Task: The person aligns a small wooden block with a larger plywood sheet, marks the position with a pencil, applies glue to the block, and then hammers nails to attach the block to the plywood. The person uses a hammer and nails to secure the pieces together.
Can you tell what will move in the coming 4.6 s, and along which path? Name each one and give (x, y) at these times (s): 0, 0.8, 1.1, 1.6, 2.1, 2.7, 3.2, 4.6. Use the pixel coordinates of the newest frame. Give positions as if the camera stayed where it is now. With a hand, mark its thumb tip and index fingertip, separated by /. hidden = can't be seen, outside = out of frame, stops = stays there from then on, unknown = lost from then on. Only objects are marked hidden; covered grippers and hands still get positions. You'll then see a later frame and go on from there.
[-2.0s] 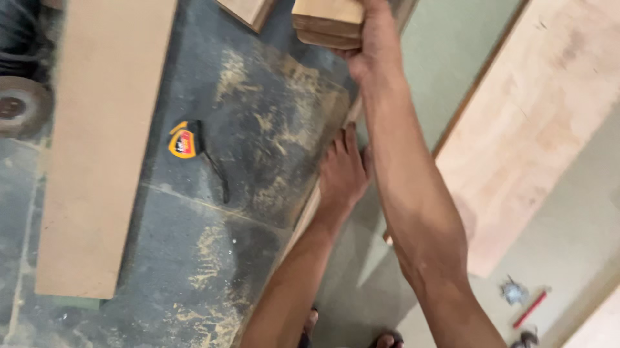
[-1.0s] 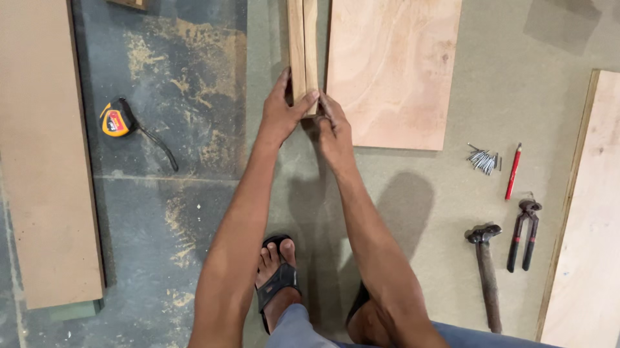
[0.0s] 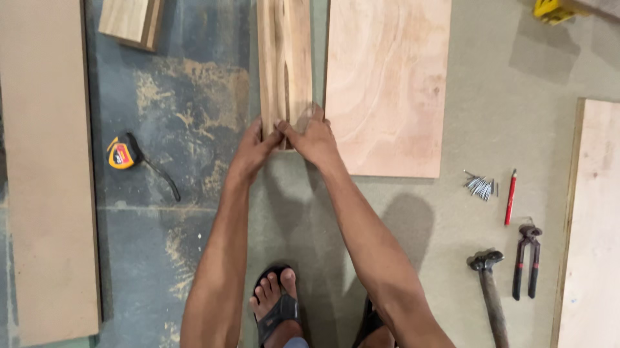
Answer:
wooden plank with dark bark edge: (298, 68) (372, 84) (364, 97) (348, 110) (340, 111) (322, 138) (314, 135) hidden
light wooden plank with a knot: (270, 66) (283, 84) stops
left hand: (285, 129)/(280, 117) (310, 127)/(322, 120) (338, 136)/(328, 113) (300, 125)/(297, 117) (283, 118)/(276, 108) (224, 150)/(218, 126) (219, 146)/(195, 108) (281, 42)/(267, 28)
right hand: (279, 126)/(315, 109) (358, 115)/(352, 110) (348, 129)/(327, 126) (377, 129)/(362, 122) (369, 140)/(362, 130) (443, 138)/(418, 119) (427, 145)/(420, 107) (428, 51)/(428, 46)

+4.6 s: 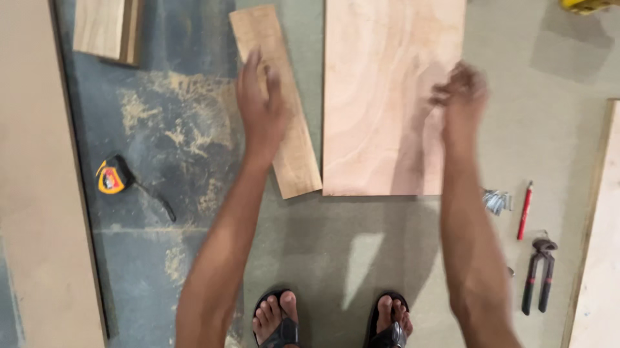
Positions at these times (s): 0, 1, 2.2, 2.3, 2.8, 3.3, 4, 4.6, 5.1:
light wooden plank with a knot: (283, 104) (297, 163) (312, 212) (320, 208) (330, 184) (361, 217) (362, 206) (401, 188) (388, 188)
left hand: (272, 74)/(257, 54) (280, 212)/(299, 210) (239, 239)/(269, 232) (215, 226)/(260, 226) (245, 230)/(237, 206) (257, 238)/(246, 233) (274, 260)/(270, 242) (432, 287)/(389, 254) (403, 278)/(389, 254)
right hand: (452, 72)/(452, 63) (331, 195)/(304, 184) (372, 169)/(358, 156) (381, 171)/(375, 156) (424, 180)/(402, 154) (458, 197)/(433, 153) (450, 164)/(413, 148) (382, 146)/(364, 140) (396, 152)/(372, 153)

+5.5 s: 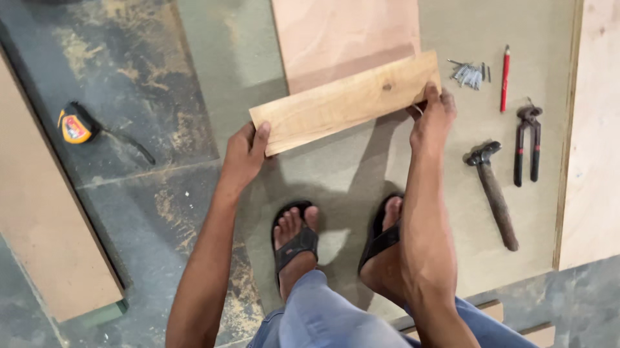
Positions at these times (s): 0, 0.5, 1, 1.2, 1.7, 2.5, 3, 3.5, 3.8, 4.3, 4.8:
light wooden plank with a knot: (346, 102) (425, 88) stops
pinkish plywood sheet: (347, 37) (347, 37) (353, 33) (358, 53) (361, 83) (352, 71) (336, 47) (351, 67) (329, 19) (335, 37) (328, 7)
left hand: (266, 125)/(269, 135) (299, 81)/(284, 69) (275, 63)/(275, 70) (276, 78)/(275, 83) (293, 125)/(285, 115) (300, 136)/(291, 102) (290, 139)/(282, 119) (353, 129)/(346, 110) (309, 137)/(294, 118) (282, 52)/(271, 65) (277, 62)/(267, 74)
right hand: (433, 84)/(431, 82) (430, 52)/(442, 33) (412, 34)/(430, 8) (417, 52)/(434, 29) (425, 95)/(427, 72) (404, 122)/(407, 96) (397, 122)/(401, 95) (383, 137)/(388, 110) (397, 128)/(408, 97) (383, 23)/(409, 8) (382, 18)/(407, 6)

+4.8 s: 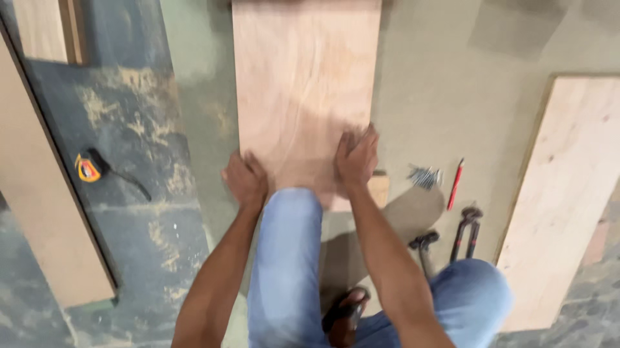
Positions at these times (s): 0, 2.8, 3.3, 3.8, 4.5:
light wooden plank with a knot: (379, 189) (379, 189) (379, 189) (379, 189) (390, 198)
pinkish plywood sheet: (306, 102) (305, 157) (305, 157) (305, 157) (310, 170)
left hand: (249, 153)/(243, 156) (246, 70)/(238, 51) (273, 134)/(272, 115) (271, 191)/(255, 181) (256, 217)/(256, 210)
right hand: (344, 131)/(370, 121) (385, 13)/outside unknown

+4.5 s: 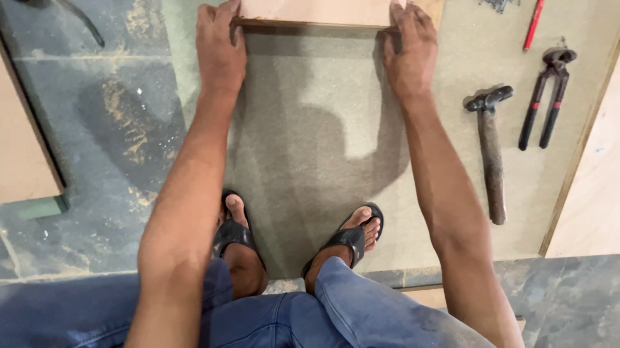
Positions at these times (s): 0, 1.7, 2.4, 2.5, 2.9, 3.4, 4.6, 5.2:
light wooden plank with a knot: (429, 12) hidden (429, 4) (427, 3) (427, 8) (429, 9) outside outside
pinkish plywood sheet: (315, 12) (320, 16) (318, 6) (316, 7) (316, 10) (318, 10) outside outside
left hand: (237, 29)/outside (243, 29)/outside (234, 19)/outside (233, 19)/outside (231, 21)/outside (238, 24)/outside outside outside
right hand: (389, 37)/(396, 6) (385, 44)/outside (388, 36)/(393, 12) (390, 35)/(391, 12) (391, 33)/(391, 10) (389, 33)/(394, 10) (372, 33)/(395, 5) (389, 22)/outside

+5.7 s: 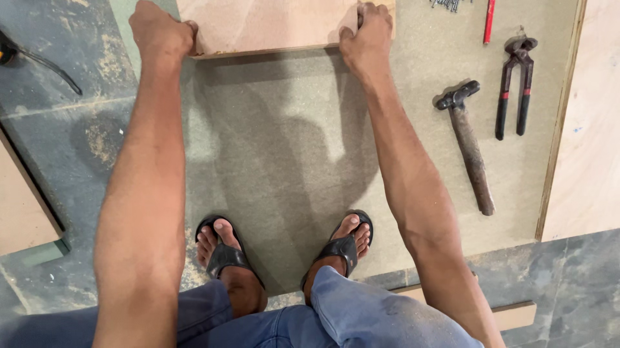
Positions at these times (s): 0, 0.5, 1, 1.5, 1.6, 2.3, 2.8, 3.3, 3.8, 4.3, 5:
pinkish plywood sheet: (271, 25) (276, 29) (274, 31) (266, 1) outside outside stops
red pencil: (489, 20) (489, 20) (489, 20) (489, 20) (489, 20) (489, 20) (489, 20) outside (418, 3) outside outside
left hand: (194, 25)/(174, 25) (198, 23)/(178, 19) (189, 26)/(180, 28) (196, 32)/(190, 38) (195, 33)/(191, 40) (185, 42)/(181, 47) (306, 44)/(309, 9) (347, 35)/(336, 1) (343, 35)/(334, 1) (340, 37)/outside (338, 36)/outside
right hand: (348, 28)/(360, 10) (351, 27)/(355, 14) (350, 27)/(356, 13) (346, 33)/(359, 7) (346, 34)/(359, 7) (340, 38)/(359, 8) (345, 33)/outside (467, 13)/outside (406, 32)/(410, 9) (385, 22)/outside (373, 39)/(376, 11)

